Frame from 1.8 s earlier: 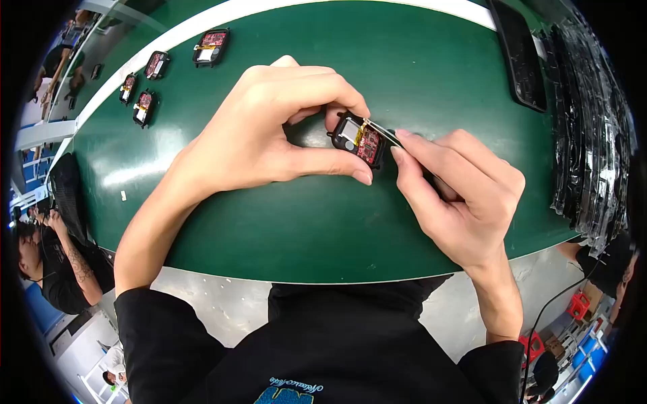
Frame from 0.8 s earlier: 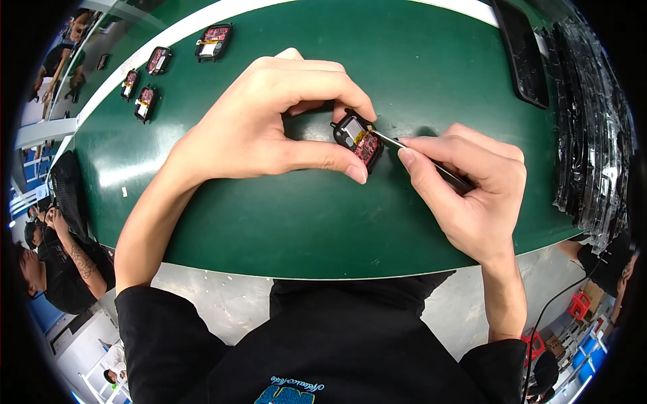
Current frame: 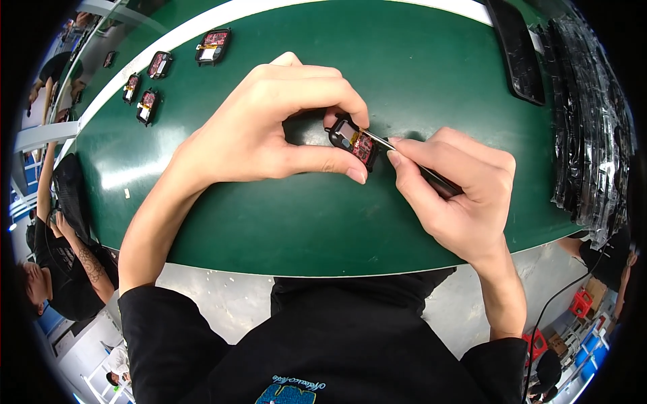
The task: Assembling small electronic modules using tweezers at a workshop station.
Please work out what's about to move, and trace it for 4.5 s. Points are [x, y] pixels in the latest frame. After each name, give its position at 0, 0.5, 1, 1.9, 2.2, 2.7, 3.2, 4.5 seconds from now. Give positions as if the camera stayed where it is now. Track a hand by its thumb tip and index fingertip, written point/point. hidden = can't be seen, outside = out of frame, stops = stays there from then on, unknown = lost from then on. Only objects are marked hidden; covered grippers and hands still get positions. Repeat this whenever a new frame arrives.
metal tweezers: [409, 162] [408, 162] [411, 161] [415, 143] [400, 160] [579, 151] hidden [536, 150]
black module with red circuit board: [353, 141] [352, 140] [352, 142] [350, 139] [368, 153] [611, 154] hidden hidden
black module with red circuit board: [108, 59] [108, 59] [108, 59] [108, 59] [108, 59] hidden hidden [367, 111]
left hand: [344, 183]/[357, 127] [344, 183]/[357, 126] [341, 185]/[355, 126] [345, 176]/[364, 117] [337, 173]/[388, 101] [175, 12]/outside [144, 30]/[141, 21] [342, 136]/[372, 77]
right hand: [400, 158]/[401, 147] [400, 160]/[399, 148] [406, 158]/[401, 143] [397, 150]/[400, 122] [361, 173]/[376, 126] [542, 158]/[578, 108] unknown

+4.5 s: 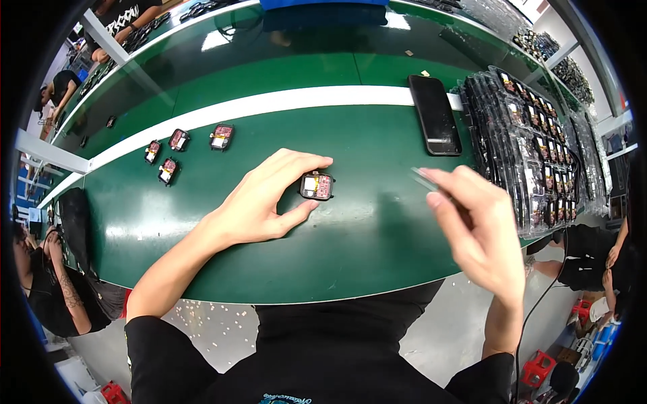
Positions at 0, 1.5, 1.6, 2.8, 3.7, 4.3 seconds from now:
metal tweezers: [437, 190] [361, 208] [361, 208] [362, 214] stops
black module with red circuit board: [316, 186] [324, 199] [324, 200] [320, 208] stops
left hand: [309, 205]/[326, 163] [320, 224]/[325, 185] [319, 223]/[325, 185] [311, 234]/[325, 195] [317, 230]/[323, 199] [320, 228]/[321, 201]
right hand: [435, 198]/[429, 177] [358, 208]/[356, 196] [357, 208]/[355, 197] [356, 211]/[353, 206] stops

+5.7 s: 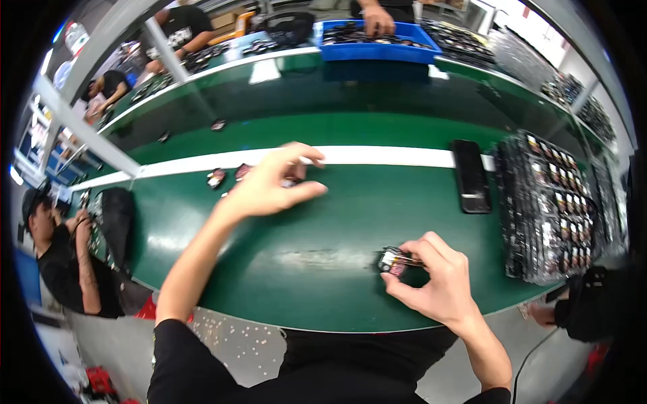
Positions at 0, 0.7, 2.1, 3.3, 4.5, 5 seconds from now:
metal tweezers: [412, 262] [550, 174] [403, 257] [392, 259] [396, 263] [403, 263]
black module with red circuit board: [393, 263] [537, 169] hidden hidden hidden hidden
black module with red circuit board: [218, 125] [254, 127] [365, 251] [366, 250] [362, 256] [362, 255]
left hand: [311, 191]/[318, 157] [253, 136]/[258, 118] [354, 274]/[370, 237] [358, 268]/[365, 239] [351, 274]/[363, 249] [354, 276]/[367, 245]
right hand: [390, 272]/[405, 250] [537, 169]/[548, 172] [397, 259]/[395, 250] [390, 259]/[390, 249] [390, 261]/[388, 255] [396, 262]/[395, 254]

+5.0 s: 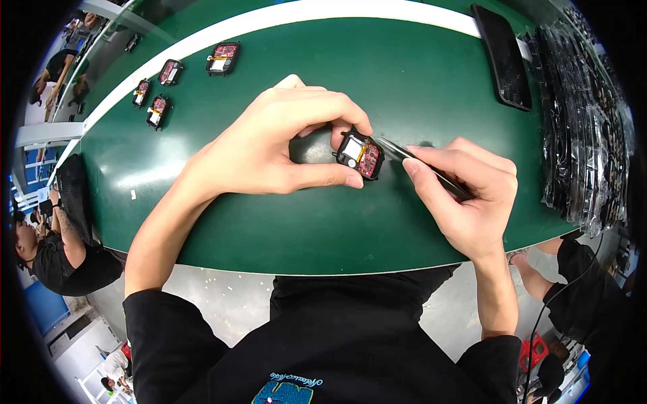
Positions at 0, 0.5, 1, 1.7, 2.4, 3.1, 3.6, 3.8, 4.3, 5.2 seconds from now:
metal tweezers: [425, 168] [402, 157] [388, 166] [602, 144] [449, 158] [402, 160] [405, 159] [403, 157] [395, 152] [402, 166]
black module with red circuit board: [360, 155] [359, 155] [363, 167] [604, 128] hidden hidden hidden hidden hidden hidden
black module with red circuit board: [223, 59] [223, 59] [223, 59] [293, 86] [347, 143] [349, 151] [352, 146] [353, 145] [354, 146] [345, 155]
left hand: [348, 185]/[368, 137] [349, 184]/[378, 125] [317, 178]/[358, 125] [291, 113]/[302, 63] [337, 171]/[357, 123] [339, 182]/[353, 130] [341, 178]/[353, 124] [343, 178]/[354, 125] [343, 178]/[354, 126] [335, 186]/[352, 137]
right hand: [413, 166]/[412, 153] [376, 176]/[387, 135] [363, 187]/[381, 153] [592, 129]/[600, 133] [444, 158]/[439, 145] [394, 159]/[394, 152] [396, 157]/[399, 146] [397, 160]/[399, 145] [396, 155]/[395, 141] [396, 164]/[391, 155]

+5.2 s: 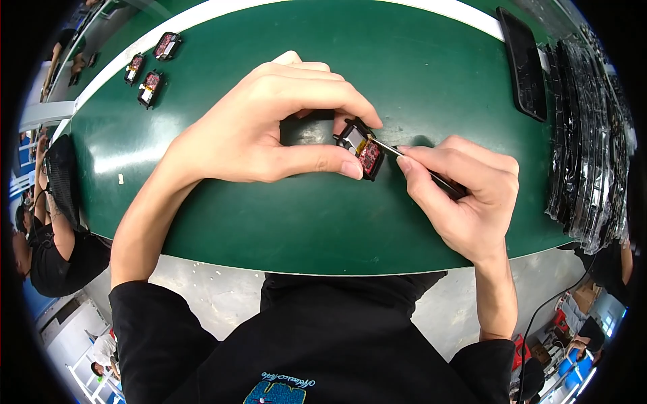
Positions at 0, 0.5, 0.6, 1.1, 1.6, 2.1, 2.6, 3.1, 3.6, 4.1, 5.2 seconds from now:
metal tweezers: [417, 166] [416, 168] [414, 167] [411, 171] [417, 164] [418, 149] [383, 153] [596, 204] [609, 205] [516, 186] [435, 170]
black module with red circuit board: [360, 149] [361, 152] [361, 152] [360, 152] [362, 147] [366, 147] [362, 153] [600, 186] [604, 185] [623, 203] hidden
black module with red circuit board: outside outside outside outside outside outside outside outside outside [407, 145] [392, 155]
left hand: [345, 181]/[367, 130] [348, 178]/[362, 135] [348, 177]/[362, 135] [345, 178]/[362, 135] [344, 176]/[370, 126] [350, 177]/[374, 127] [322, 176]/[370, 116] outside outside [368, 167]/[424, 96] [364, 188]/[394, 131]
right hand: [409, 163]/[406, 153] [407, 163]/[408, 154] [407, 164]/[406, 154] [405, 167]/[404, 156] [408, 163]/[408, 151] [406, 154]/[407, 132] [359, 175]/[374, 130] [570, 198]/[604, 177] [601, 186]/[607, 192] [506, 188]/[506, 169] [429, 169]/[428, 160]

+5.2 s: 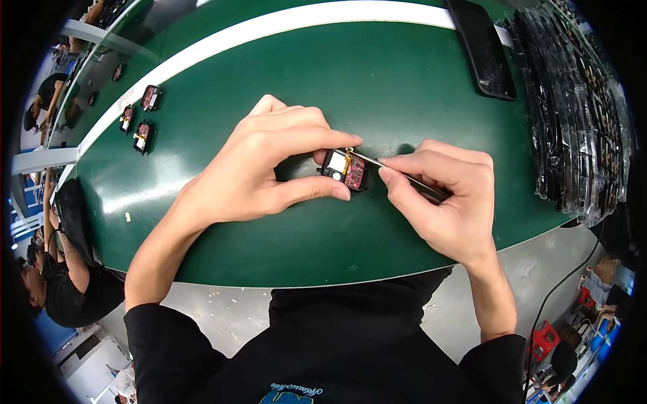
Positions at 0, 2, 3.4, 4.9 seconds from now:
metal tweezers: [399, 175] [402, 185] [396, 184] [566, 222]
black module with red circuit board: [344, 169] [340, 175] [340, 177] [586, 229]
left hand: [335, 203]/[354, 145] [337, 203]/[348, 158] [343, 197]/[344, 164] [224, 39]/[216, 9]
right hand: [393, 174]/[390, 166] [392, 183]/[388, 171] [393, 183]/[386, 173] [532, 217]/[568, 191]

